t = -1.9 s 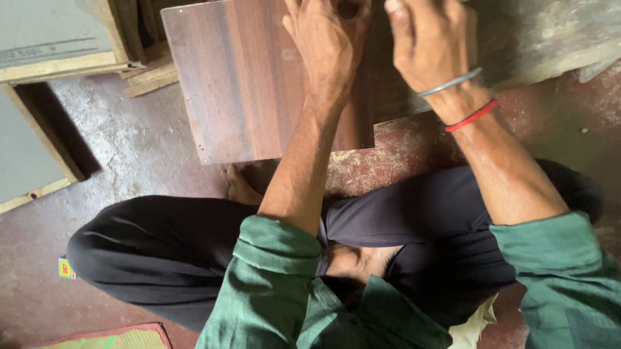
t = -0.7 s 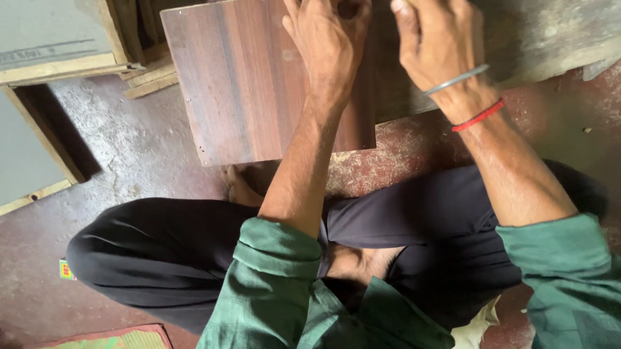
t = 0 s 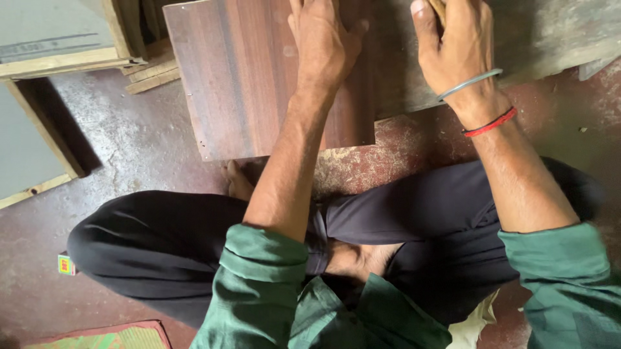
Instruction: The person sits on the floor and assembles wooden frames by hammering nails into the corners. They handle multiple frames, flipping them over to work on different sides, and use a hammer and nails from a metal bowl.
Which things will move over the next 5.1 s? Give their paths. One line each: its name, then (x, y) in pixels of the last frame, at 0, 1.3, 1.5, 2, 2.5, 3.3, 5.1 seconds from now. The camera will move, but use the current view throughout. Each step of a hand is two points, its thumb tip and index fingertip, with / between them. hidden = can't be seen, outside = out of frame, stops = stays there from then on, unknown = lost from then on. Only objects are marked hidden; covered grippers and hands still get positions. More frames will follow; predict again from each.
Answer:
wooden-handled hammer with blue label: (437, 10) (418, 4) (408, 4) (434, 6) (382, 5) (426, 11) (513, 65)
left hand: (364, 24)/outside (361, 29)/outside (361, 30)/outside (361, 30)/outside (362, 31)/outside (361, 32)/outside (361, 37)/outside
right hand: (426, 10)/(436, 11) outside (390, 5)/(391, 6) (411, 3)/outside (381, 19)/(382, 11) (402, 6)/outside outside

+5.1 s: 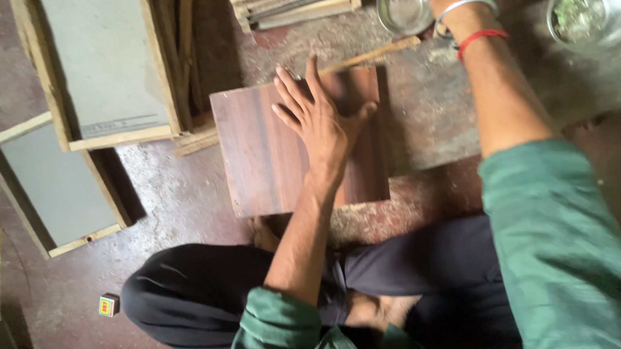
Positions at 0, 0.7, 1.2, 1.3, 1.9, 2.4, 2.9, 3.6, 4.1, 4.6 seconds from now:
shallow metal bowl of nails: (405, 10) (447, 32) (441, 116) (462, 123) stops
small metal nail: hidden hidden hidden hidden hidden (421, 201) (403, 198) (396, 202) (417, 172) (396, 160)
left hand: (377, 109)/(308, 57) (372, 117)/(302, 69) (363, 119)/(298, 86) (372, 146)/(316, 104) (343, 198)/(394, 168) (354, 197)/(388, 161) (362, 186)/(382, 154) (367, 181)/(385, 156) (379, 175)/(383, 157) (378, 171)/(384, 157)
right hand: (433, 8)/(437, 1) (483, 36)/(485, 29) (479, 136)/(488, 123) (481, 134)/(492, 121) (462, 123)/(470, 122) (426, 196)/(429, 187) (405, 198)/(406, 172) (398, 202)/(400, 167) (419, 168)/(421, 161) (402, 162)/(400, 152)

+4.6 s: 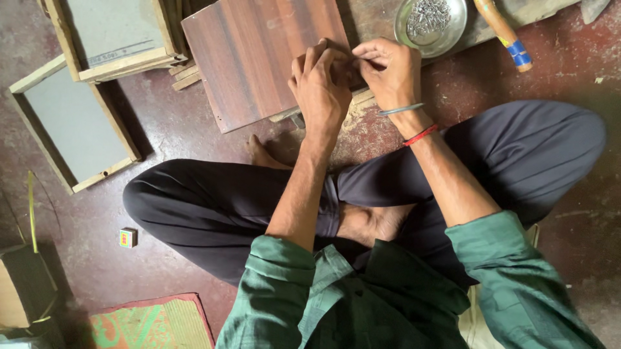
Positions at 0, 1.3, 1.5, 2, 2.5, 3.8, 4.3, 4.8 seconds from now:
wooden-handled hammer with blue label: (499, 25) (499, 25) (499, 25) (499, 25) (499, 25) hidden (507, 0) (369, 68)
right hand: (361, 61)/(356, 48) (365, 66)/(358, 38) (369, 73)/(362, 45) (361, 85)/(369, 47) (361, 85)/(369, 48) unknown

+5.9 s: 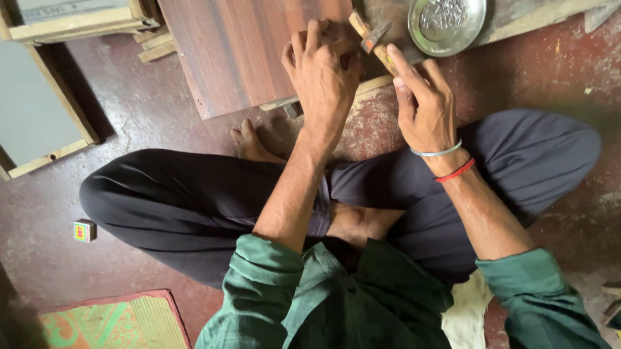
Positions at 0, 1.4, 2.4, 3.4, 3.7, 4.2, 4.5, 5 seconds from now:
wooden-handled hammer with blue label: (388, 61) (384, 63) (389, 58) (387, 53) (381, 57) (415, 47) (398, 54) (387, 51)
left hand: (350, 61)/(351, 49) (357, 58)/(352, 49) (357, 57)/(350, 48) (356, 54)/(350, 47) (356, 52)/(353, 44) (353, 54)/(350, 49) (355, 67)/(336, 12) (362, 68)/(334, 15)
right hand: (399, 79)/(392, 47) (401, 79)/(394, 49) (402, 77)/(393, 45) (404, 76)/(395, 47) (402, 77)/(392, 47) (414, 70)/(417, 40) (403, 70)/(405, 41) (399, 70)/(389, 40)

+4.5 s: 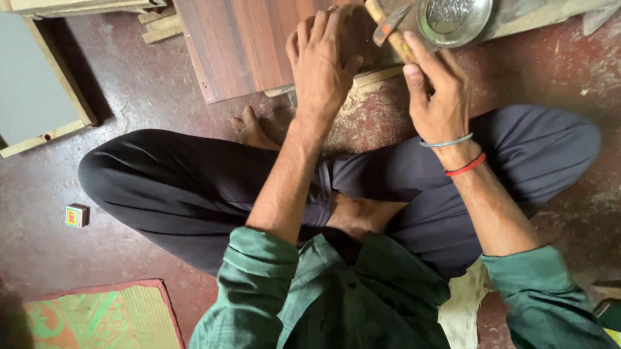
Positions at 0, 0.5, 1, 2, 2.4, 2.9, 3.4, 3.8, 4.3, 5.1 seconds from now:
reddish-brown laminated wooden frame panel: (270, 14) (270, 14) (270, 14) (270, 14) (270, 14) (270, 14) (270, 14) (277, 11) outside (308, 0)
wooden-handled hammer with blue label: (403, 48) (389, 48) (402, 48) (389, 53) (405, 44) (465, 17) outside (546, 2) stops
left hand: (359, 61)/(343, 5) (366, 63)/(341, 8) (367, 65)/(340, 14) (367, 61)/(340, 11) (367, 60)/(340, 10) (366, 65)/(340, 11) (312, 80)/(272, 26) (201, 46)/(192, 40) unknown
right hand: (409, 62)/(411, 34) (404, 63)/(395, 32) (410, 58)/(407, 29) (408, 64)/(403, 35) (417, 65)/(410, 37) (469, 42)/(472, 14) (525, 17)/outside (372, 53)/(377, 32) (303, 110)/(310, 100) (455, 30)/(453, 24)

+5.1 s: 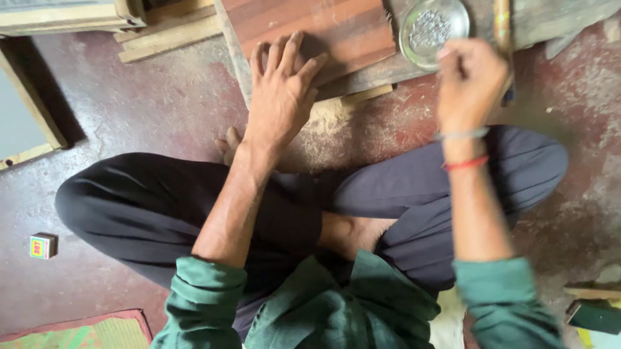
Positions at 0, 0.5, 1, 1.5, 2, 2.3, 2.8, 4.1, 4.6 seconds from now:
wooden-handled hammer with blue label: (503, 34) (503, 34) (503, 34) (503, 34) (503, 34) (503, 34) (503, 34) (519, 12) (430, 40)
small metal nail: hidden hidden (349, 62) (336, 62) (335, 62) (334, 62) (334, 63) (332, 60) (334, 65)
left hand: (309, 88)/(319, 54) (300, 89)/(309, 60) (321, 75)/(324, 54) (330, 70)/(326, 58) (332, 71)/(326, 61) (331, 73)/(325, 62) (333, 72)/(324, 63) (336, 67)/(328, 66) (337, 70)/(331, 72)
right hand: (434, 55)/(432, 50) (452, 16)/(445, 14) (356, 59)/(353, 53) (338, 61)/(345, 36) (339, 62)/(346, 36) (339, 59)/(348, 30) (339, 60)/(347, 24) (504, 38)/outside (430, 74)/(448, 31)

